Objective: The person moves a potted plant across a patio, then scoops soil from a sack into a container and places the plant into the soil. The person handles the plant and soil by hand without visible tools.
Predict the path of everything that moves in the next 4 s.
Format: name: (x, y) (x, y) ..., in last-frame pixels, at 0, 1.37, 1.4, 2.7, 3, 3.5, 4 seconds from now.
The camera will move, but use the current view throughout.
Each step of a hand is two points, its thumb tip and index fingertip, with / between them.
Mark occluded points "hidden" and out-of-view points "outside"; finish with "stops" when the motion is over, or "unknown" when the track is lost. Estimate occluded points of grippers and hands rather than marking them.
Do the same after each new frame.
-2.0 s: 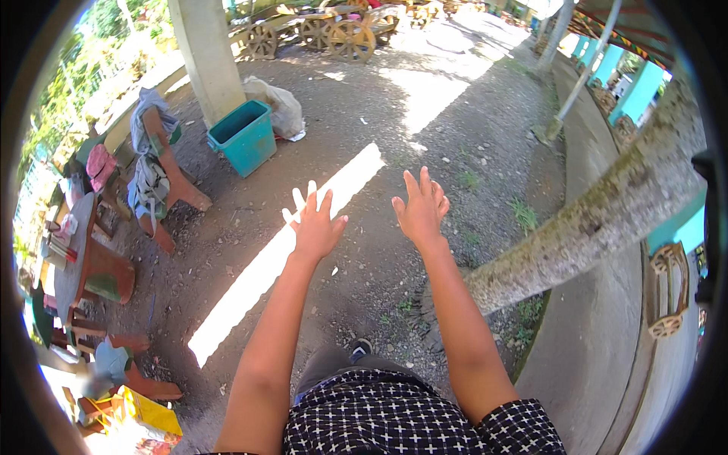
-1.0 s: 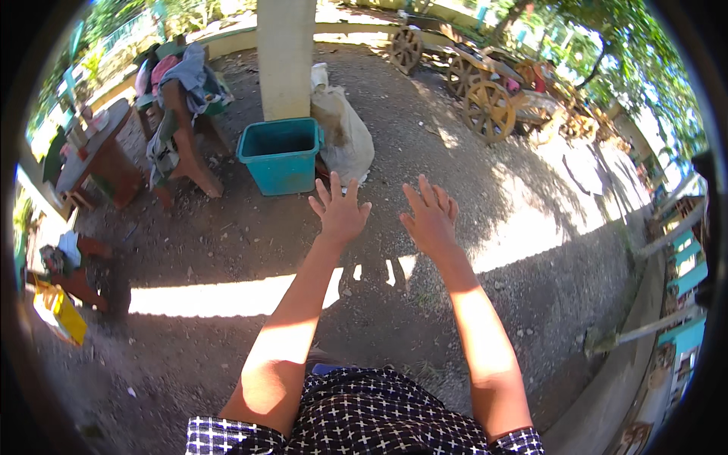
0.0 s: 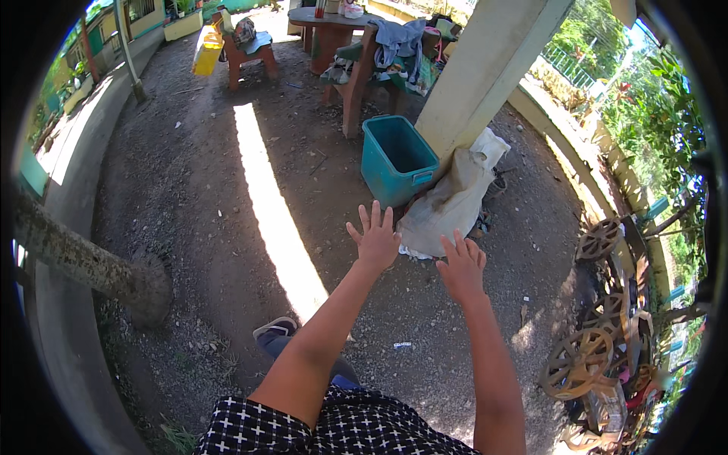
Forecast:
right hand: (442, 265)/(445, 237) (456, 228)/(447, 215) (456, 231)/(446, 218) (476, 215)/(479, 206) (471, 224)/(475, 214) (475, 228)/(477, 222) (471, 241)/(470, 239)

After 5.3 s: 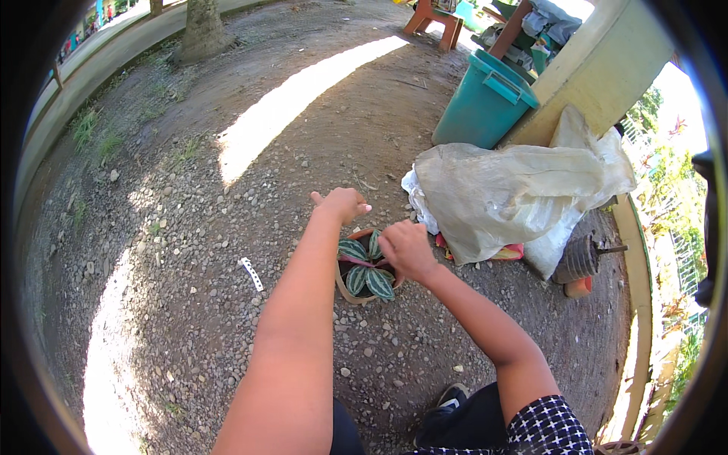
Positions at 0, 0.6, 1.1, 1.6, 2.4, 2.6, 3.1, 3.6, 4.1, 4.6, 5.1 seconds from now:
potted plant with striped leaves: (366, 267) (370, 256) (373, 229) stops
ribbed clear plastic soil container: (576, 259) (576, 259) (576, 259) (576, 259) (576, 259) (576, 259) (576, 259) (575, 261) (576, 272) (572, 294) (572, 288)
wooden-handled garden trowel: (611, 249) (611, 249) (611, 249) (611, 249) (611, 249) (611, 249) (611, 249) (611, 249) (612, 272) (596, 298) (578, 281)
left hand: (370, 208)/(363, 204) (366, 193)/(362, 193) (336, 183)/(331, 187) (358, 195)/(347, 202) (522, 225)/(531, 197) (532, 238)/(545, 198) (532, 211)/(554, 182) (534, 189)/(553, 162) (530, 192)/(550, 167) stops
right hand: (379, 241)/(387, 241) (392, 227)/(396, 230) (381, 190)/(386, 195) (391, 208)/(393, 210) (551, 220)/(564, 218) (549, 247)/(562, 248) (563, 260)/(576, 257) (582, 258)/(591, 250) (582, 265)/(582, 267) (584, 262)/(585, 264) (565, 242)/(574, 240)

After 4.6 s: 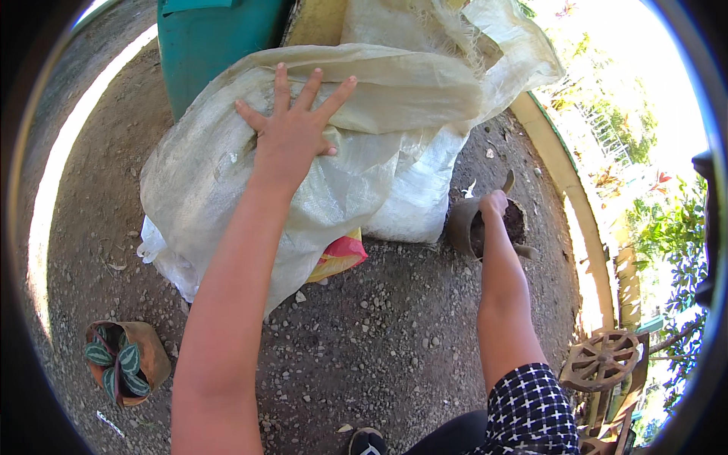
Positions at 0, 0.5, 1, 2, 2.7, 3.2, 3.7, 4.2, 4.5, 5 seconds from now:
ribbed clear plastic soil container: (485, 229) (481, 223) (478, 273) (478, 273) (478, 273) (478, 273) (478, 273) (482, 277) (481, 280) (459, 299)
wooden-handled garden trowel: (524, 250) (487, 239) (390, 322) hidden (454, 288) (300, 317) (219, 367) stops
left hand: (324, 146)/(354, 84) (323, 146)/(353, 86) (314, 163)/(344, 115) (317, 331)/(326, 302) (290, 320)/(290, 291) (274, 336)/(278, 307) (315, 330)/(334, 305) (320, 298)/(346, 266) (300, 267)/(332, 250) (296, 259)/(328, 239)
right hand: (490, 195)/(492, 196) (449, 179)/(464, 170) (429, 248)/(442, 238) (380, 334)/(376, 323) (442, 277)/(460, 261) (307, 297)/(317, 289) (396, 290)/(397, 286) (471, 287)/(478, 284) (471, 281)/(475, 273) (469, 289)/(469, 287)

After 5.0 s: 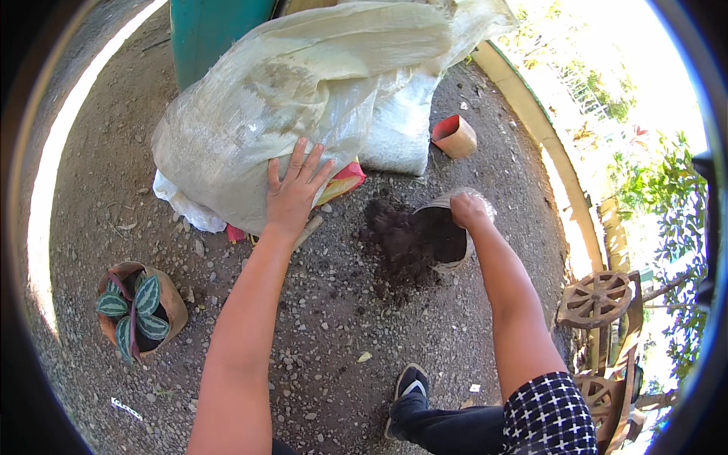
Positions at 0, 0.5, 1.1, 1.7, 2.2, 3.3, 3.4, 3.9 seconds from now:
ribbed clear plastic soil container: (450, 231) (369, 234) (338, 233) (287, 241) (91, 154) (97, 193) stops
left hand: (305, 181)/(332, 159) (306, 199)/(293, 213) (299, 273)/(293, 262) (191, 277)/(193, 258) (40, 228)/(32, 187) (264, 181)/(255, 134) (276, 187)/(268, 139) (279, 184)/(285, 138)
right hand: (459, 209)/(458, 209) (428, 222)/(420, 220) (382, 201)/(379, 202) (367, 197)/(367, 206) (136, 108)/(124, 97) (332, 159)/(347, 140) (341, 168)/(356, 149) (383, 210)/(394, 204)

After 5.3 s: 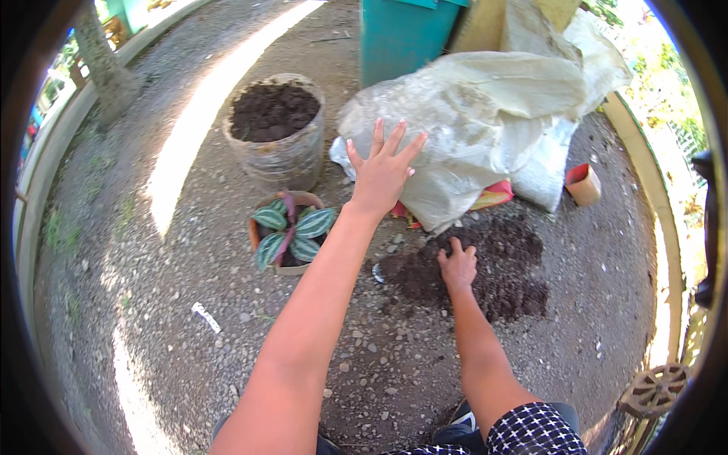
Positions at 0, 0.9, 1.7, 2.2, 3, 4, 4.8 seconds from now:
left hand: (407, 171)/(424, 137) (309, 177)/(302, 175) (430, 219)/(437, 208) (440, 251)/(442, 234) (438, 266)/(437, 241) (422, 306)/(436, 264) (434, 205)/(417, 197)
right hand: (443, 252)/(453, 242) (338, 101)/(336, 95) (443, 242)/(434, 235) (522, 269)/(531, 267) (464, 242)/(470, 232) (435, 292)/(449, 269) (457, 245)/(464, 234)

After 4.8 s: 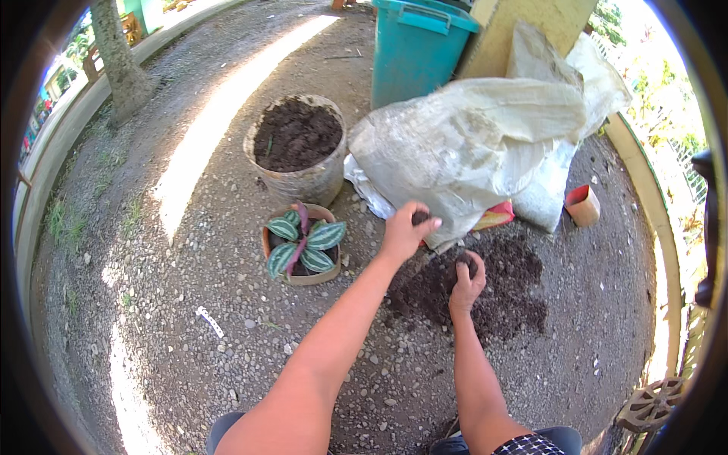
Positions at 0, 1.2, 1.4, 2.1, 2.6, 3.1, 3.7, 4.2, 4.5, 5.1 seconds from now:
left hand: (439, 223)/(424, 215) (423, 199)/(421, 177) (431, 200)/(428, 181) (429, 200)/(426, 185) (400, 185)/(395, 170) (286, 128)/(289, 110) (356, 146)/(367, 127) (388, 166)/(400, 150) (396, 168)/(404, 155) (401, 169)/(408, 158)
right hand: (460, 263)/(466, 253) (438, 268)/(451, 262) (408, 295)/(420, 286) (430, 294)/(444, 279) (457, 278)/(464, 276) (341, 81)/(344, 82) (454, 245)/(460, 245) (451, 298)/(457, 294) (489, 310)/(503, 311) (429, 305)/(435, 297)

